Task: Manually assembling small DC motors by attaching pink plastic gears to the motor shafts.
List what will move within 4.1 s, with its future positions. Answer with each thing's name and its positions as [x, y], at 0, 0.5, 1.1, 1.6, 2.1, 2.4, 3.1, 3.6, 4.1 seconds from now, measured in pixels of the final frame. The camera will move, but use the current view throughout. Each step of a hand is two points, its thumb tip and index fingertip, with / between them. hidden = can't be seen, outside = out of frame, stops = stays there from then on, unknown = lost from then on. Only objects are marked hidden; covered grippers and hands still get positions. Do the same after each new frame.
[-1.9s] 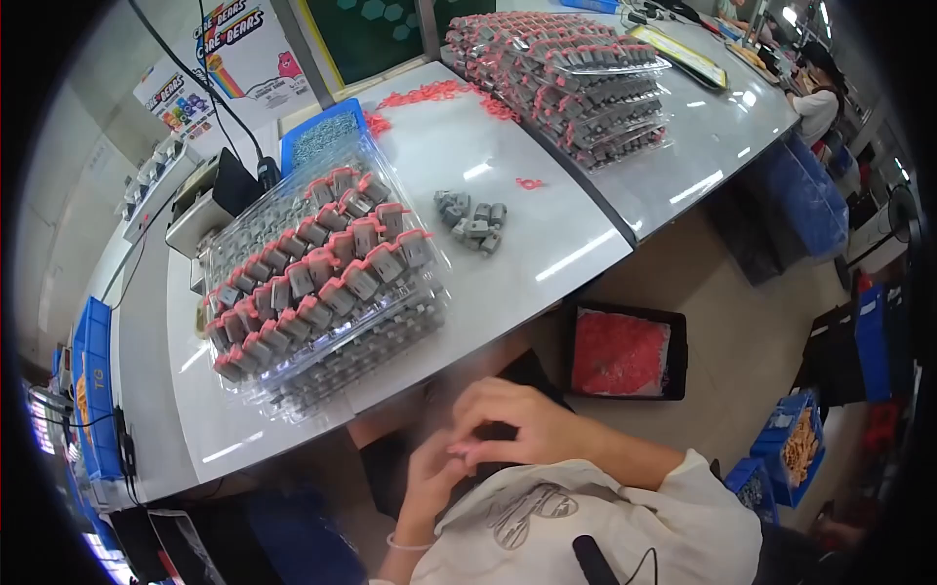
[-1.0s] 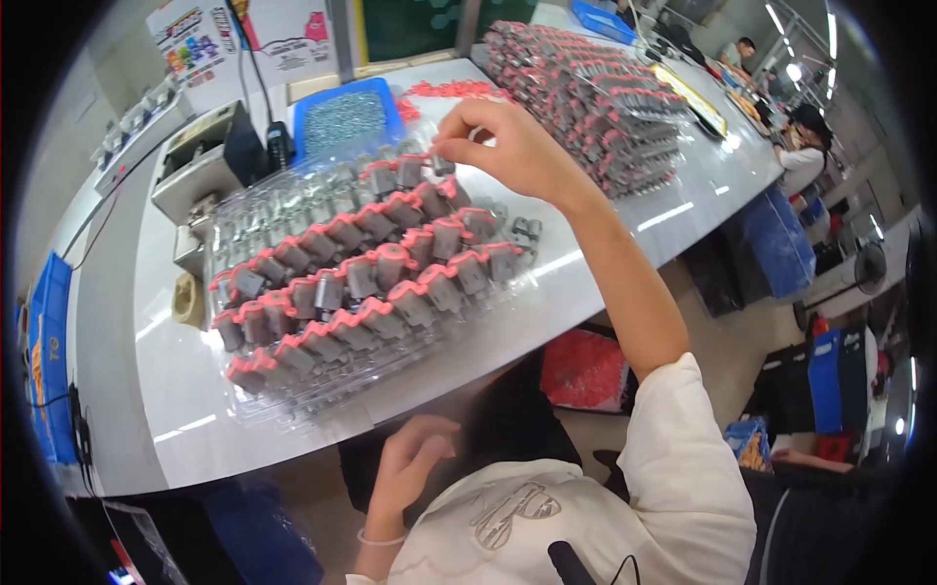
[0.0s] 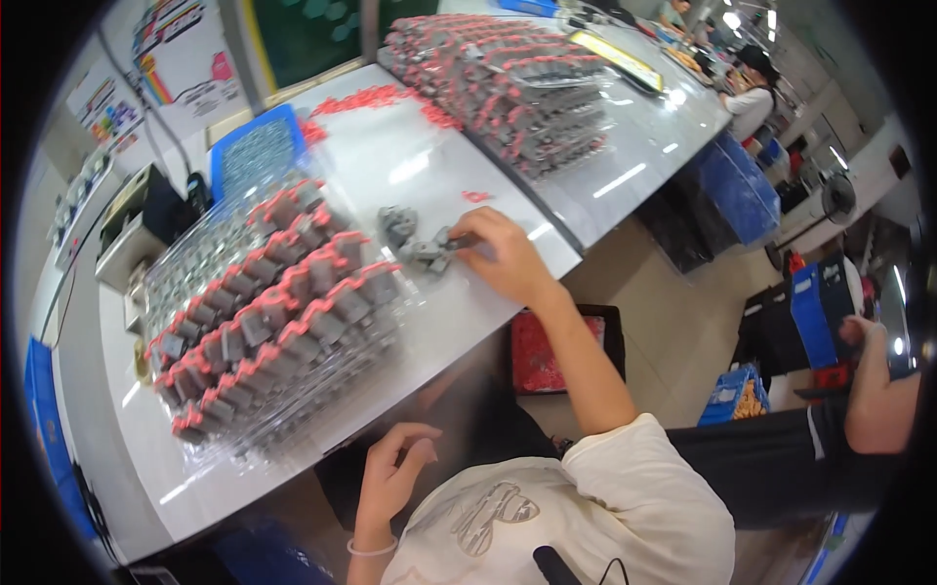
left hand: [429, 443]/[434, 436] [470, 421]/[476, 418] [495, 400]/[495, 403] [488, 403]/[491, 403] [475, 405]/[477, 407] [479, 409]/[484, 409] stops
right hand: [469, 256]/[458, 237] [447, 264]/[442, 245] [439, 252]/[445, 244] [431, 247]/[444, 246] [437, 250]/[457, 245] [439, 251]/[459, 253] [456, 248]/[469, 252] [447, 259]/[472, 244] [444, 257]/[473, 249]

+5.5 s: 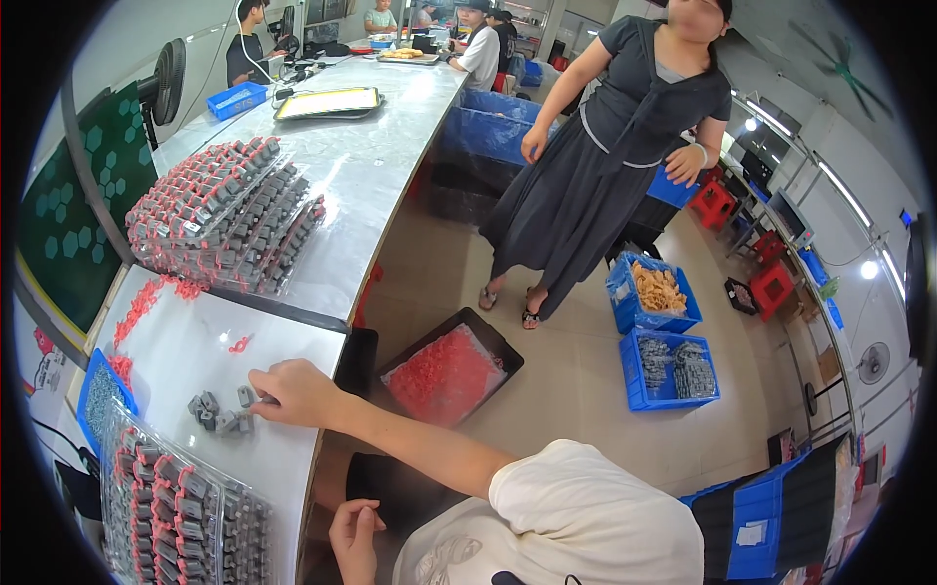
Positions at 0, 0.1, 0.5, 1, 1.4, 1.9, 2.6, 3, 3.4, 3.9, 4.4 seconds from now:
right hand: [259, 409]/[271, 391] [260, 409]/[272, 392] [260, 408]/[271, 389] [260, 406]/[274, 387] [263, 407]/[277, 391] [263, 408]/[275, 390] [263, 402]/[278, 385] [265, 409]/[279, 390] [263, 407]/[276, 390] [331, 502]/[335, 488] [347, 515]/[344, 504]

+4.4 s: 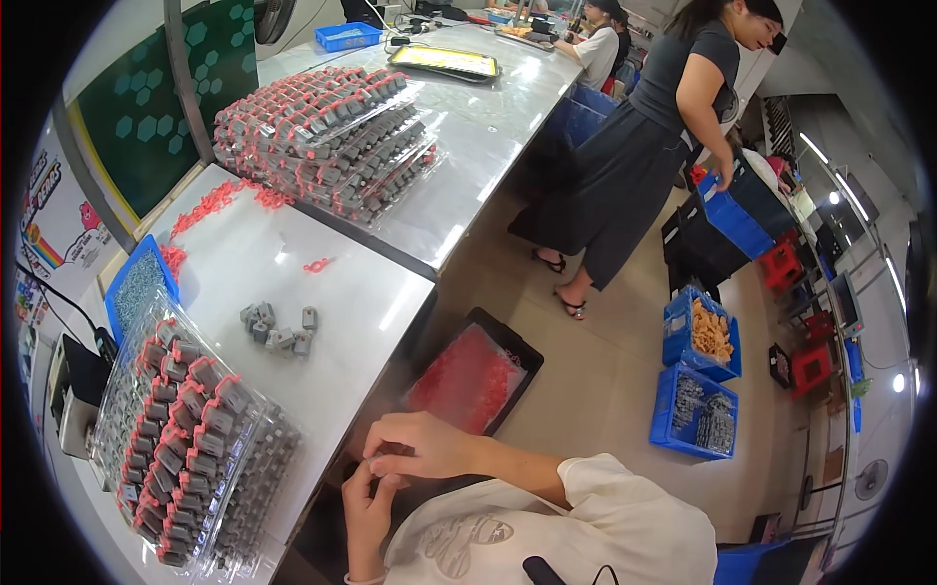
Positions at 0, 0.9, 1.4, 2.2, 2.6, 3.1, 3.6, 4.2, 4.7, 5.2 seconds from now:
right hand: [380, 465]/[380, 453] [391, 462]/[386, 449] [415, 453]/[407, 447] [706, 547]/[749, 531] [779, 433]/[856, 403] [651, 374]/[665, 350] [416, 476]/[402, 462] [402, 465]/[398, 453] [408, 303]/[395, 289] [352, 257]/[328, 243]

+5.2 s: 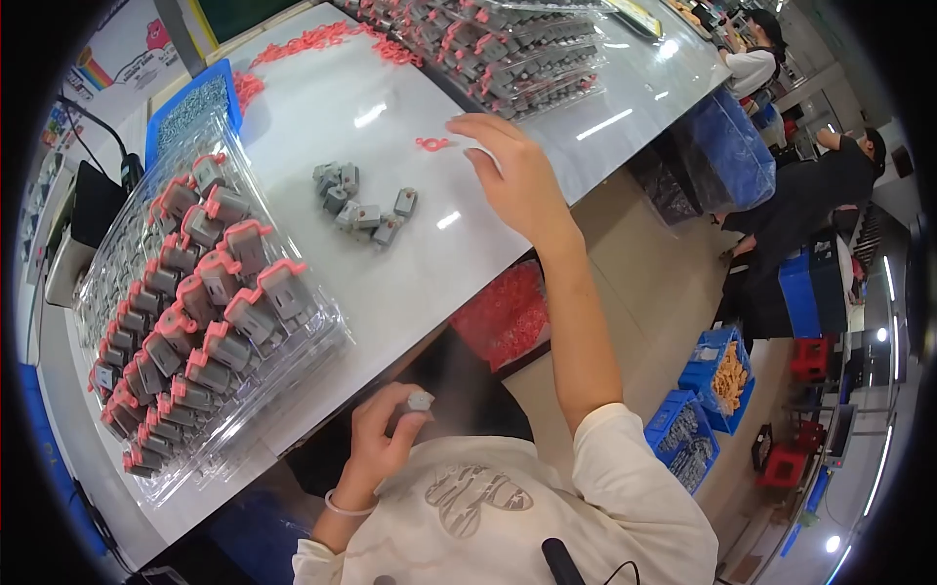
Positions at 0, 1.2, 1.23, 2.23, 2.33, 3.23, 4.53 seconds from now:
small gray motor: [419, 402] [458, 388] [458, 389] [458, 402] [459, 402] [435, 414] [441, 436]
pink plastic gear cap: [433, 143] [474, 377] [473, 382] [457, 385] [458, 386] [446, 413] [446, 442]
left hand: [426, 410]/[423, 399] [462, 406]/[455, 382] [461, 407]/[455, 383] [472, 416]/[457, 390] [473, 416]/[459, 389] [458, 419]/[446, 404] [445, 444]/[445, 427]
right hand: [480, 152]/[458, 125] [497, 373]/[485, 344] [496, 379]/[485, 353] [467, 425]/[469, 384] [467, 426]/[470, 387] [468, 429]/[461, 410] [472, 471]/[453, 450]

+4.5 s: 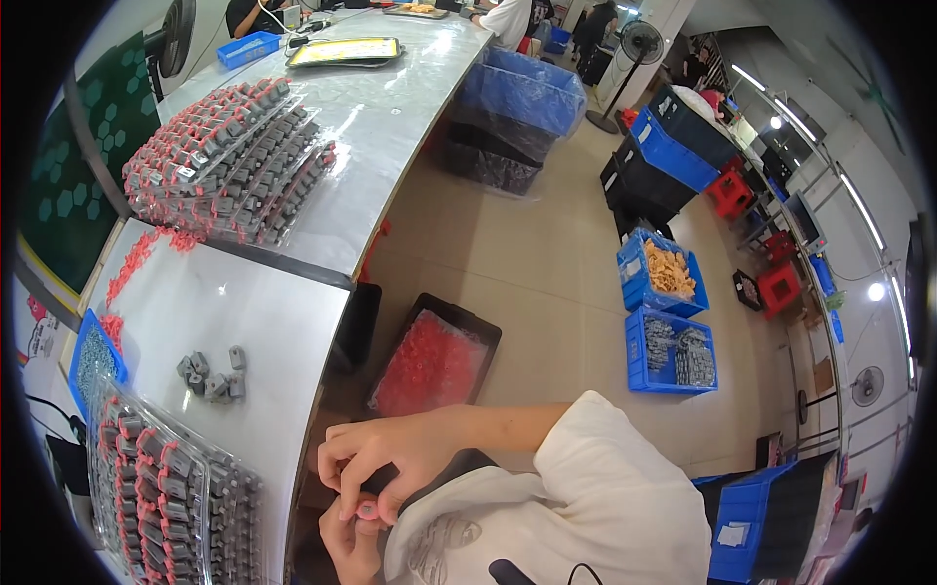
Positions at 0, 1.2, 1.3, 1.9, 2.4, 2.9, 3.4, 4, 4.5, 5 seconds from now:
small gray motor: [367, 507] [348, 489] [323, 462] [96, 407] [121, 464] stops
pink plastic gear cap: [367, 510] [342, 482] [306, 477] [87, 394] [114, 464] stops
small gray motor: [237, 358] [237, 358] [237, 358] [237, 358] [244, 360] [251, 361] [301, 466] [346, 501] [356, 517] [365, 522]
left hand: [368, 512]/[369, 499] [343, 505]/[328, 486] [330, 512]/[317, 492] [323, 529]/[312, 521] [324, 526]/[312, 517] [317, 526]/[311, 516] [347, 486]/[307, 470] [360, 510]/[344, 494] [370, 523]/[360, 511] [378, 531]/[365, 517]
right hand: [390, 523]/[359, 514] [346, 485]/[326, 477] [326, 455]/[306, 449] [92, 400]/[77, 387] [113, 451]/[107, 444] [271, 356]/[244, 353] [304, 469]/[286, 441] [204, 275]/[195, 253] [204, 284]/[192, 263] [175, 281]/[162, 275]

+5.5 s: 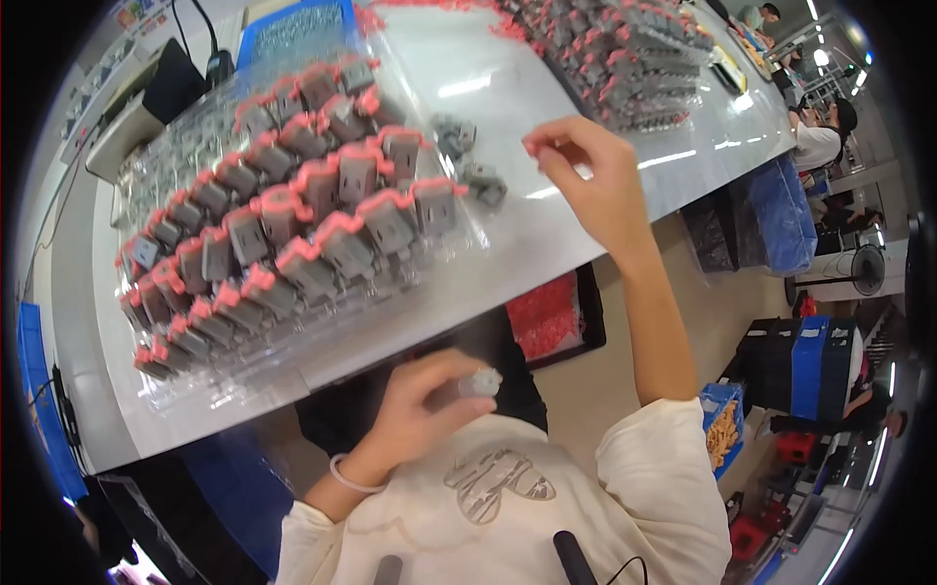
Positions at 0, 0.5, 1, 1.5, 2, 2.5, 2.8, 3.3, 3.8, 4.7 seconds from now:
small gray motor: [480, 383] [489, 375] [494, 395] [504, 419] [494, 388] [236, 113] [222, 129] stops
pink plastic gear cap: [531, 148] [493, 371] [498, 391] [511, 416] [503, 385] [267, 100] [211, 120] [220, 114] stops
small gray motor: [482, 177] hidden hidden hidden hidden hidden hidden hidden [491, 179] [464, 359]
left hand: [491, 403]/[488, 383] [511, 389]/[509, 359] [506, 409]/[505, 384] [510, 426]/[502, 398] [498, 409]/[491, 375] [445, 422]/[453, 380] [435, 423]/[449, 393] [437, 409]/[448, 387] [481, 392]/[495, 372] [471, 369]/[489, 362]
right hand: [548, 154]/[534, 144] [514, 380]/[504, 364] [513, 410]/[509, 385] [522, 438]/[508, 412] [497, 433]/[494, 383] [274, 123]/[290, 59] [210, 117]/[225, 89] [496, 63]/[476, 50] [493, 193]/[491, 159] [535, 126]/[525, 101]

